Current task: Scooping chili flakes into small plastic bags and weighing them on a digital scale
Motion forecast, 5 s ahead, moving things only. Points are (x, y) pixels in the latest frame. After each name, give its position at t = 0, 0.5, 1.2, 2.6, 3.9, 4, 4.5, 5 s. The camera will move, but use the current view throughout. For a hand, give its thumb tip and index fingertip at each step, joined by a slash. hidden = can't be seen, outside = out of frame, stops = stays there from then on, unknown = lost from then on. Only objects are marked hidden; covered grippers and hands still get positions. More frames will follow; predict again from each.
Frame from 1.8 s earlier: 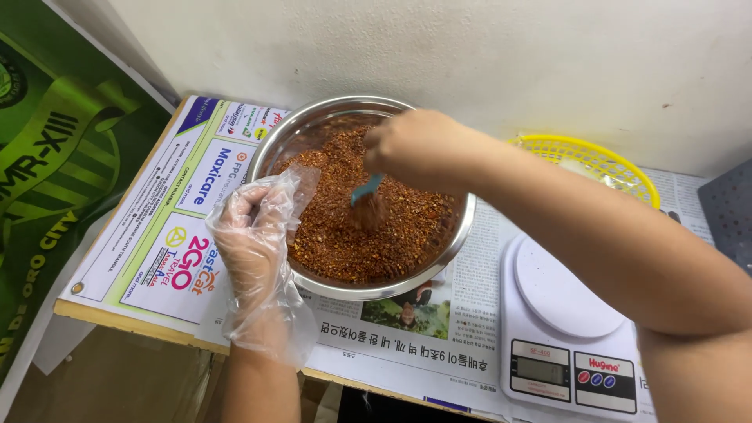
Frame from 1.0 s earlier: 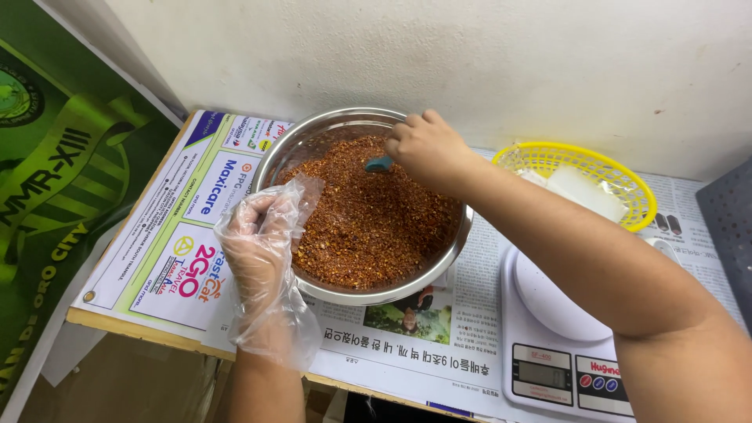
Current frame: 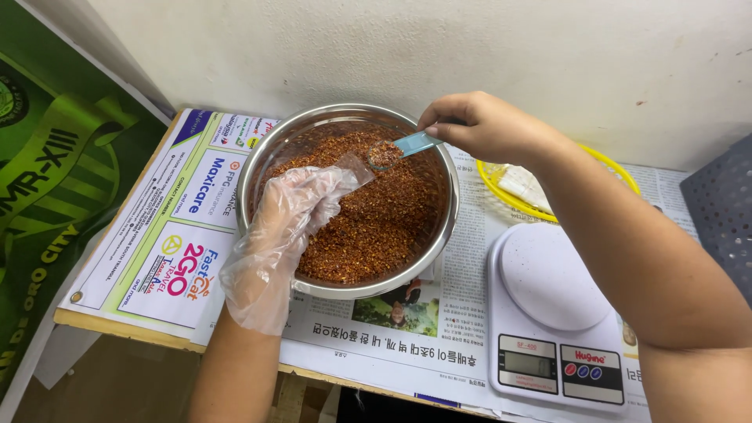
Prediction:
blue measuring spoon: (408, 146) (409, 148) (410, 153) (401, 144) hidden hidden (402, 203) (402, 203)
small clear plastic bag: (348, 176) (356, 179) (366, 178) (363, 189) (416, 177) (424, 178) (454, 182) (596, 227)
left hand: (324, 183)/(332, 178) (322, 179)/(328, 175) (349, 175)/(357, 168) (376, 217)/(377, 185) (430, 201)/(433, 184) (434, 204)/(435, 186) (462, 216)/(460, 192) (406, 189)/(410, 174)
right hand: (431, 129)/(420, 129) (430, 131)/(418, 130) (428, 149)/(418, 143) (422, 142)/(412, 129) (423, 161)/(436, 150) (427, 170)/(431, 148) (467, 182)/(462, 161) (605, 225)/(612, 180)

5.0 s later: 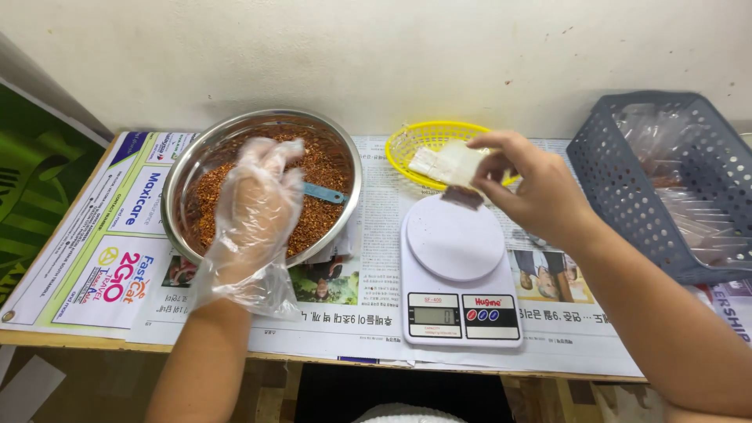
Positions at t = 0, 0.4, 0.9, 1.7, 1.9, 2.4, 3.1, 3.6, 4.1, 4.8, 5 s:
small clear plastic bag: (468, 186) (458, 230) (456, 236) (456, 236) (456, 236) (456, 236) (477, 232) (508, 238) (707, 124) (636, 153) (638, 149)
left hand: (301, 172)/(304, 160) (253, 183)/(244, 183) (311, 185)/(229, 139) (326, 192)/(220, 123) (287, 165)/(252, 160) (430, 247)/(440, 188) (461, 265)/(466, 198) (519, 245)/(507, 241) (453, 204)/(446, 184) (445, 193)/(439, 169) (445, 192)/(437, 171)
right hand: (476, 184)/(470, 143) (472, 220)/(482, 178) (496, 213)/(518, 182) (497, 215)/(510, 191) (489, 220)/(502, 200) (483, 223)/(498, 209) (497, 229)/(500, 224) (534, 237)/(547, 215) (747, 116)/(738, 113) (631, 156)/(625, 151) (639, 160)/(640, 137)

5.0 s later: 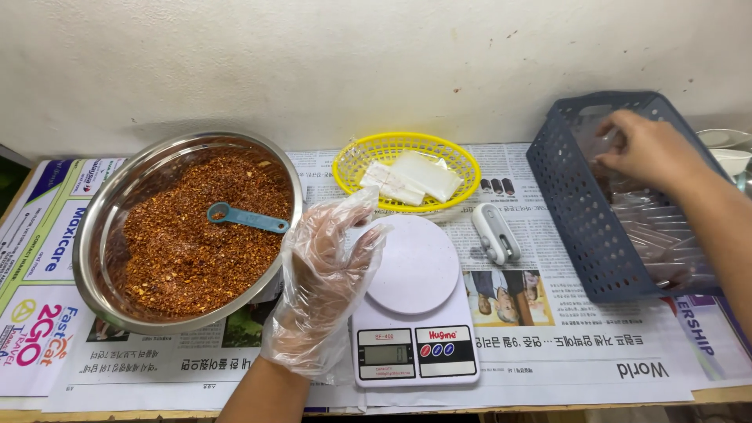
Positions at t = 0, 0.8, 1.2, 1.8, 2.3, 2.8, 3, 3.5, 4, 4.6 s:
left hand: (376, 225)/(363, 205) (325, 207)/(305, 181) (329, 206)/(311, 183) (350, 207)/(310, 187) (336, 209)/(318, 186) (331, 214)/(315, 190) (334, 213)/(313, 189) (333, 213)/(317, 188) stops
right hand: (602, 162)/(603, 137) (665, 208)/(641, 159) (588, 165)/(609, 171) (597, 185)/(595, 184) (633, 176)/(644, 178) (643, 197)/(644, 186) (612, 208)/(602, 183) (575, 180)/(581, 179) (595, 190)/(594, 191) (605, 207)/(585, 202)

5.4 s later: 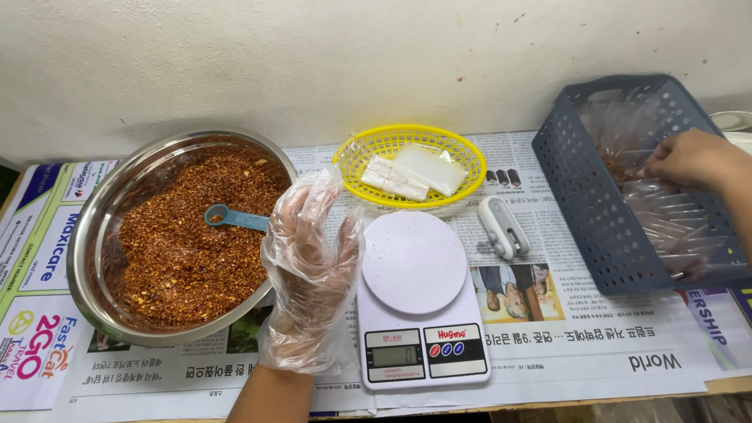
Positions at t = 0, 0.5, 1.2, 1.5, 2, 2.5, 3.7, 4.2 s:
small clear plastic bag: hidden hidden hidden hidden hidden (419, 152) (229, 248) (200, 243)
left hand: (346, 208)/(330, 186) (341, 210)/(328, 186) (320, 204)/(295, 179) (250, 212)/(189, 174) (184, 244)/(141, 198) (151, 236)/(122, 213) (227, 239)/(221, 217) (184, 215)/(191, 236)
right hand: (645, 170)/(652, 178) (638, 149)/(629, 154) (675, 161)/(692, 158) (514, 160)/(517, 161) (448, 168)/(439, 171) (434, 168)/(438, 166) (243, 203)/(247, 206) (205, 204)/(246, 217)

